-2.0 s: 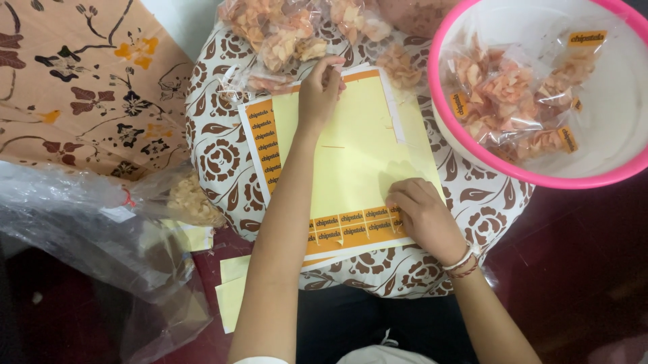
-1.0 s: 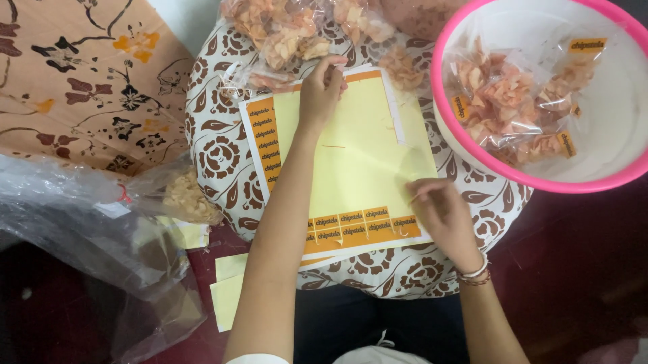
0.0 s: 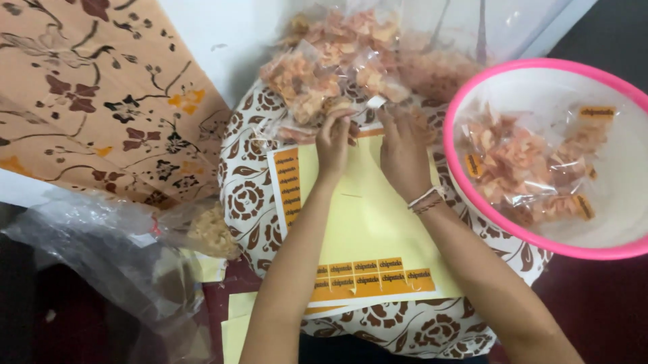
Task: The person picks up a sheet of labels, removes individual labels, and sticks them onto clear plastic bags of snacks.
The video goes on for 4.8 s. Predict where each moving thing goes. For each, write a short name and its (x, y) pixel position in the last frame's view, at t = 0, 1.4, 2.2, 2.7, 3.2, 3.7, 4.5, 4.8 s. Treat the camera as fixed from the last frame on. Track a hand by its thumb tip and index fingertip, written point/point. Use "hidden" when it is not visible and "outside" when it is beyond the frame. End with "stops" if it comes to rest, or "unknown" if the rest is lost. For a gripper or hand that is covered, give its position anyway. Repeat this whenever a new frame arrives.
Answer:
orange chipstela label: (376, 102) (411, 87) (435, 78) (379, 127) (382, 127) (380, 130) (386, 123) (386, 125)
small clear bag of chips: (423, 126) (372, 136) (369, 128) (366, 136) (363, 139) (369, 145) (376, 156) (375, 158)
left hand: (346, 117)/(352, 110) (365, 124)/(362, 119) (338, 112)/(349, 111) (369, 124)/(371, 116) (362, 123)/(358, 125) (369, 131)/(366, 116) (384, 135)/(379, 130) (386, 136)/(383, 133)
right hand: (387, 136)/(378, 113) (385, 128)/(423, 90) (403, 123)/(445, 86) (382, 131)/(385, 121) (385, 127)/(386, 112) (386, 130)/(386, 118) (392, 127)/(393, 115) (391, 126)/(392, 116)

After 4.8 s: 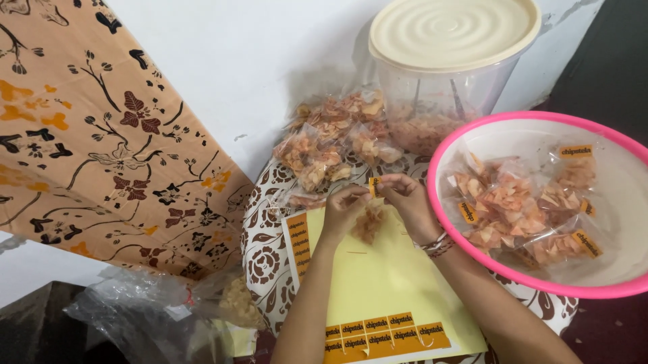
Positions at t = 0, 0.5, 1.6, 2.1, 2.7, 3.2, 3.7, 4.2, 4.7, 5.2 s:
left hand: (373, 196)/(371, 194) (370, 192)/(372, 192) (371, 193)/(374, 192) (372, 194)/(376, 195) (370, 195)/(376, 195) (370, 192)/(368, 187) (370, 195)/(370, 192) (369, 200)/(366, 196) (358, 193)/(362, 191) (361, 189)/(360, 189)

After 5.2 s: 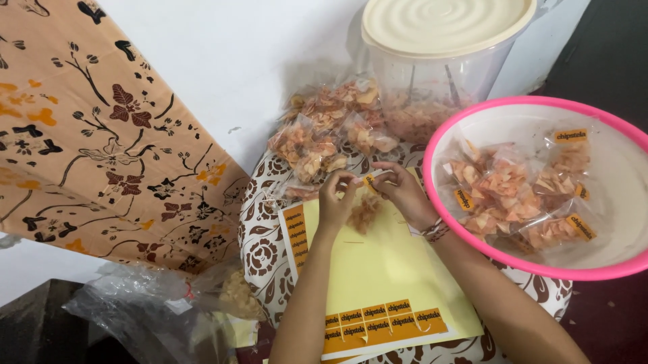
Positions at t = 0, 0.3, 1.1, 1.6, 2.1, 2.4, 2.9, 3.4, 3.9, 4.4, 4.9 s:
orange chipstela label: (372, 185) (374, 181) (375, 182) (379, 178) (374, 163) hidden hidden hidden hidden hidden hidden
left hand: (358, 179)/(357, 179) (344, 180)/(345, 180) (348, 191)/(345, 191) (348, 181)/(352, 174) (354, 182)/(363, 175) (356, 189)/(357, 170) (350, 193)/(361, 186) (338, 196)/(351, 191) (335, 194)/(345, 187) (337, 194)/(349, 189) (347, 186)/(345, 178)
right hand: (375, 186)/(372, 164) (378, 184)/(376, 164) (380, 184)/(378, 163) (380, 181)/(373, 162) (366, 185)/(370, 181) (378, 179)/(380, 177) (370, 189)/(362, 182) (370, 200)/(358, 185) (366, 198)/(357, 192) (367, 198)/(358, 191) (381, 179)/(369, 166)

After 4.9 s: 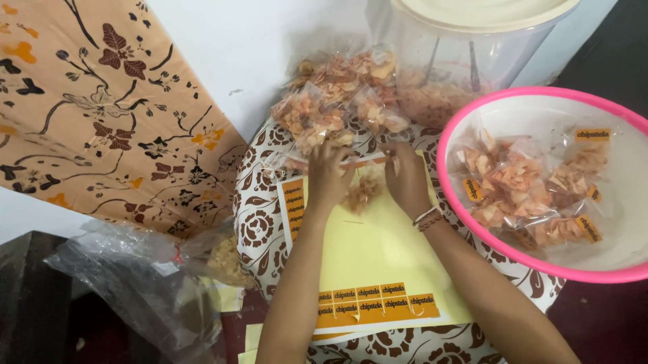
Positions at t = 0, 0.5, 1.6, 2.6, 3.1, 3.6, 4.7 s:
small clear bag of chips: (362, 186) (365, 187) (371, 175) stops
left hand: (353, 163)/(352, 155) (373, 183)/(368, 164) (370, 154)/(368, 146) (369, 157)/(368, 151) stops
right hand: (390, 160)/(379, 145) (391, 153)/(396, 134) (385, 160)/(381, 139) (381, 162)/(381, 141) (382, 159)/(381, 141) (379, 162)/(380, 143) (380, 163)/(384, 145)

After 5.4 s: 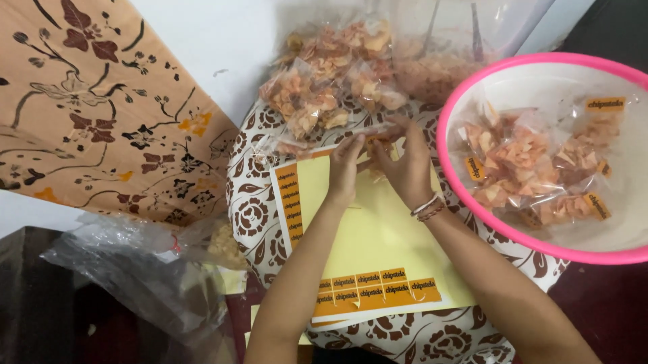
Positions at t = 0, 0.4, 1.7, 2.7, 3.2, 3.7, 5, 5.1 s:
right hand: (377, 142)/(388, 119) (380, 140)/(404, 118) (380, 138)/(404, 121) (380, 137)/(408, 117) (380, 137)/(415, 111) (383, 136)/(414, 110) (387, 136)/(384, 129) (381, 137)/(382, 131)

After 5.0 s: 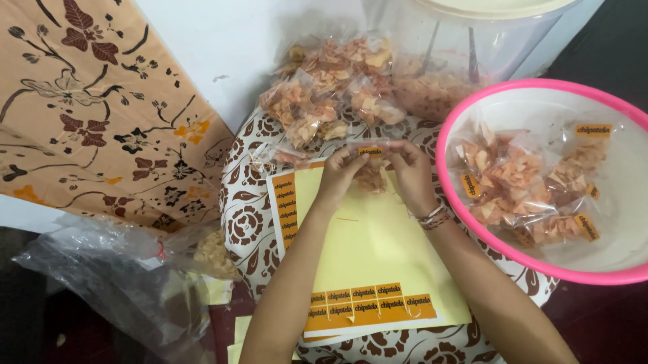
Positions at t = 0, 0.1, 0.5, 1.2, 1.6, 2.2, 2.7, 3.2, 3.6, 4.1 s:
orange chipstela label: (371, 150) (368, 151) (366, 152) (366, 152) (364, 151) (367, 152) (381, 146) (454, 184) (531, 225) (531, 225)
small clear bag of chips: (371, 170) (368, 171) (367, 172) (365, 175) (364, 172) (366, 172) (369, 153) (449, 188) (530, 224) (530, 224)
left hand: (370, 154)/(369, 145) (370, 155)/(369, 144) (374, 153)/(373, 143) (374, 155)/(371, 147) (370, 154)/(365, 148) (368, 152)/(367, 145) (322, 136)/(349, 130) (318, 143)/(348, 137) (306, 139)/(342, 133) (308, 143)/(342, 136)
right hand: (385, 150)/(381, 143) (379, 151)/(379, 145) (383, 149)/(380, 151) (379, 152)/(381, 148) (377, 149)/(380, 145) (375, 152)/(378, 147) (393, 161)/(404, 159) (535, 154)/(534, 130) (386, 244)/(370, 241) (380, 281)/(371, 288)

